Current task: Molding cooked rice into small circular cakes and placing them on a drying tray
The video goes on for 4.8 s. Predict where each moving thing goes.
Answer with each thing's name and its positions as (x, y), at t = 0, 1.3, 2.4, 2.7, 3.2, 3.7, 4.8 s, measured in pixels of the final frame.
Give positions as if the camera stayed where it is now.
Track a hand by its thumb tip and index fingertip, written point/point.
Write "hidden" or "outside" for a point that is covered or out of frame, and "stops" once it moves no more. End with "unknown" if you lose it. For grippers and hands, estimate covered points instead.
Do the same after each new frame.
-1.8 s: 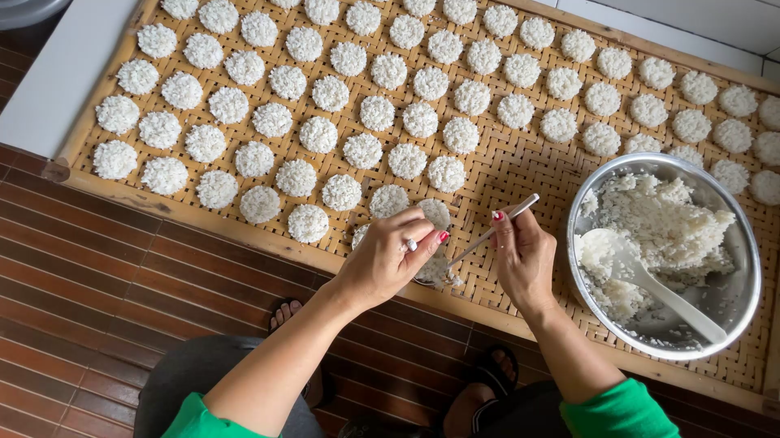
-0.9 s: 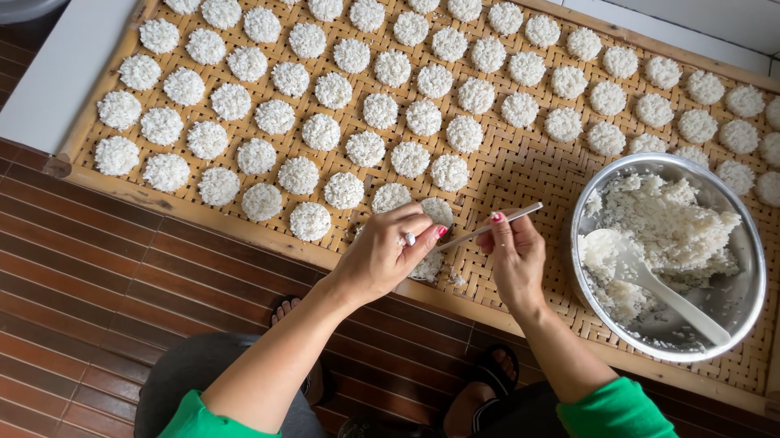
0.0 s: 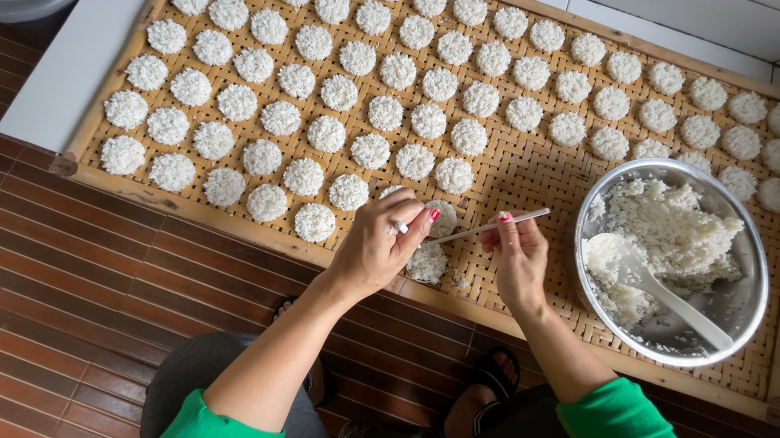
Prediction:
right hand: (509, 214)/(491, 223) (518, 214)/(501, 223) (493, 221)/(476, 233) (486, 221)/(469, 233) (489, 220)/(475, 233) (489, 223)/(475, 234) (500, 221)/(485, 233)

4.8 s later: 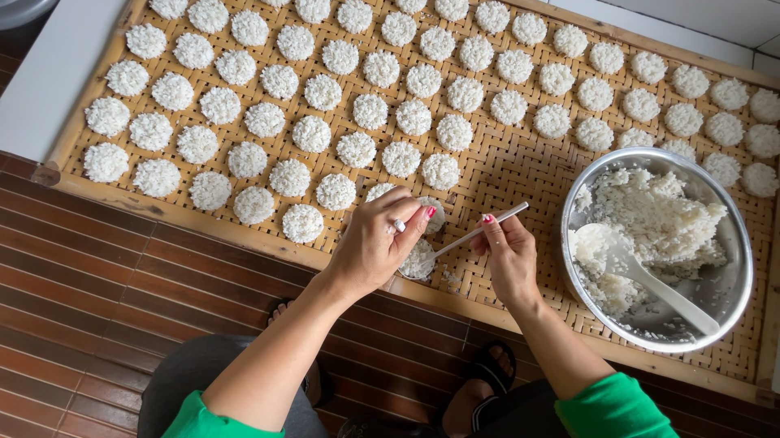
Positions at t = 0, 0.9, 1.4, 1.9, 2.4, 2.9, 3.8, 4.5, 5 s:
white chopstick: (479, 230) (489, 229) (491, 225) (490, 225) (505, 225) (497, 227) (484, 223) (461, 210) (476, 211)
right hand: (489, 216)/(475, 228) (507, 212)/(493, 223) (510, 210)/(496, 219) (511, 211)/(495, 220) (527, 205)/(509, 215) (519, 210)/(502, 221) (499, 208)/(484, 220) (464, 199)/(451, 209) (487, 196)/(470, 208)

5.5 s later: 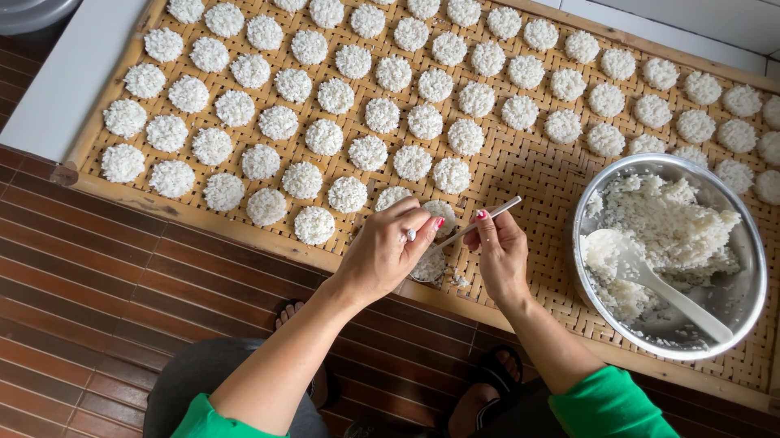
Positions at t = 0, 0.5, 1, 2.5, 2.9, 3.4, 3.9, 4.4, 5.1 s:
white chopstick: (477, 223) (485, 223) (478, 225) (475, 234) (475, 237) (489, 235) (504, 229) (476, 215) (463, 200)
white chopstick: (409, 235) (407, 234) (404, 232) (408, 231) (408, 232) (412, 232) (420, 235) (431, 235) (421, 225)
left hand: (435, 222)/(421, 246) (436, 218)/(417, 244) (433, 216)/(417, 242) (434, 215)/(420, 241) (436, 216)/(420, 240) (442, 217)/(423, 243) (448, 222)/(445, 235) (446, 233)/(450, 236) (440, 220)/(438, 227)
right hand: (485, 211)/(467, 224) (498, 208)/(481, 220) (490, 212)/(472, 222) (486, 216)/(469, 228) (484, 218)/(471, 232) (508, 213)/(491, 225) (521, 209)/(504, 223) (472, 253)/(474, 235) (427, 282)/(444, 261)

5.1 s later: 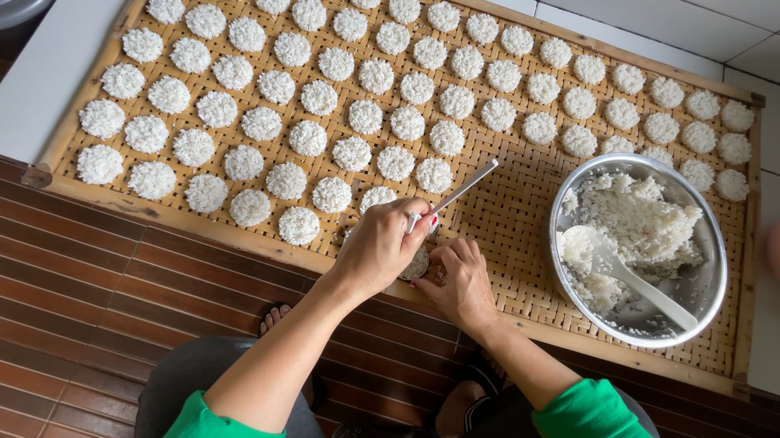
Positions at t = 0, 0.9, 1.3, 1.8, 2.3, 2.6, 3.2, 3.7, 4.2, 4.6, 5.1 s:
right hand: (416, 280)/(432, 259) (441, 273)/(438, 269) (430, 274)/(434, 269) (440, 271)/(440, 264) (442, 270)/(445, 269) (441, 272)/(440, 269) (451, 264)/(450, 265) (432, 271)/(435, 267) (448, 266)/(452, 265) (457, 266)/(457, 264) (441, 276)/(446, 277)

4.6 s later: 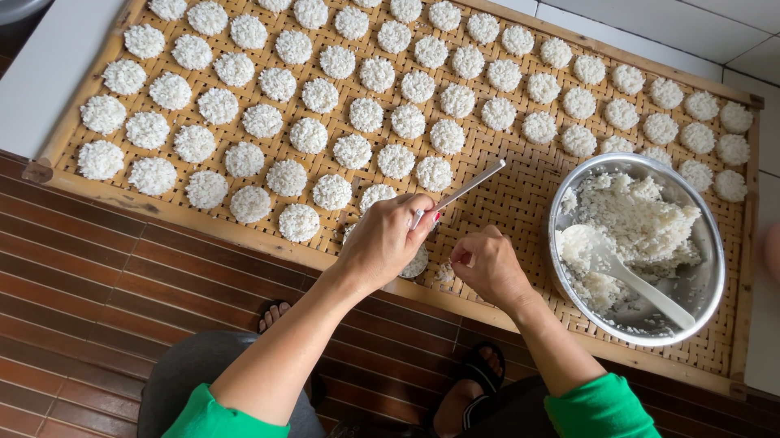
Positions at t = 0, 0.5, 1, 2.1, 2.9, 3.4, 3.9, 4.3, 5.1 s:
white chopstick: (453, 197) (455, 195) (454, 196) (455, 195) (451, 196) (444, 185) (437, 176) (419, 157) (381, 142)
white chopstick: (416, 220) (417, 218) (417, 219) (417, 219) (414, 220) (405, 212) (400, 205) (377, 194) (344, 202)
small ring mold: (411, 262) (411, 262) (411, 262) (411, 262) (411, 262) (411, 262) (411, 262) (411, 262) (361, 244)
left hand: (431, 212)/(433, 215) (431, 213)/(433, 214) (431, 212)/(433, 213) (430, 212)/(432, 212) (428, 212)/(430, 215) (421, 205)/(422, 208) (418, 195)/(419, 202) (398, 186)/(397, 192) (364, 173)/(366, 178)
right hand: (457, 264)/(457, 263) (441, 275)/(446, 276) (452, 265)/(451, 269) (441, 274)/(433, 277) (437, 282)/(434, 279) (422, 282)/(433, 286) (457, 267)/(451, 264) (463, 257)/(450, 252) (372, 262)/(366, 232)

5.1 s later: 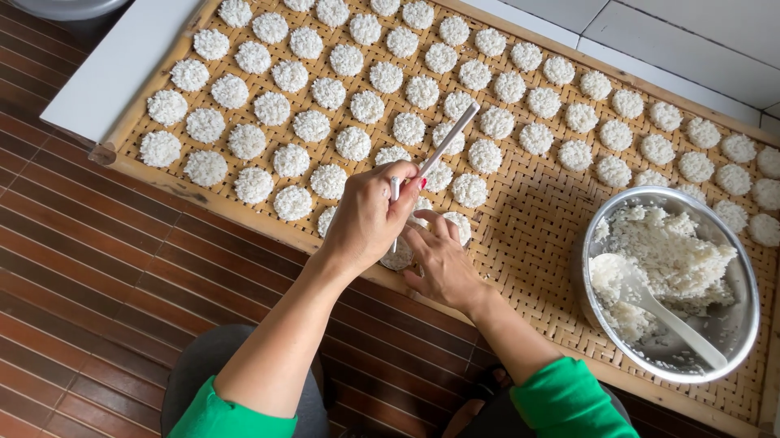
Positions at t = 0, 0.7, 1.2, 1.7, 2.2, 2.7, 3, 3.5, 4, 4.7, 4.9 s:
white chopstick: (436, 155) (411, 152) (412, 153) (441, 153) (484, 161) (529, 221) (546, 246) (552, 268) (560, 268) (564, 272) (570, 274)
white chopstick: (395, 209) (372, 192) (374, 191) (398, 193) (444, 219) (497, 285) (531, 302) (532, 312) (535, 311) (538, 312) (549, 311)
small ring mold: (396, 252) (394, 249) (394, 248) (495, 275) (479, 280) stops
white plastic rice paddle: (650, 304) (650, 304) (650, 304) (650, 304) (650, 304) (646, 297) (749, 277) (647, 278) (676, 275) (696, 294) (684, 281)
left hand: (418, 183)/(418, 188) (390, 178)/(390, 182) (392, 177)/(392, 181) (420, 181)/(421, 186) (473, 188)/(470, 195) (539, 219)/(523, 247) (567, 237)/(550, 270) (571, 260)/(571, 277) (578, 268)/(583, 280) (583, 271)/(585, 279) (591, 278)/(587, 254)
right hand: (406, 270)/(404, 240) (404, 269)/(390, 230) (403, 264)/(392, 227) (489, 299)/(486, 252) (479, 299)/(489, 254) (648, 318)/(660, 300) (751, 304)/(740, 284) (644, 294)/(635, 284) (683, 295)/(662, 283) (700, 308)/(687, 296) (688, 295)/(681, 278)

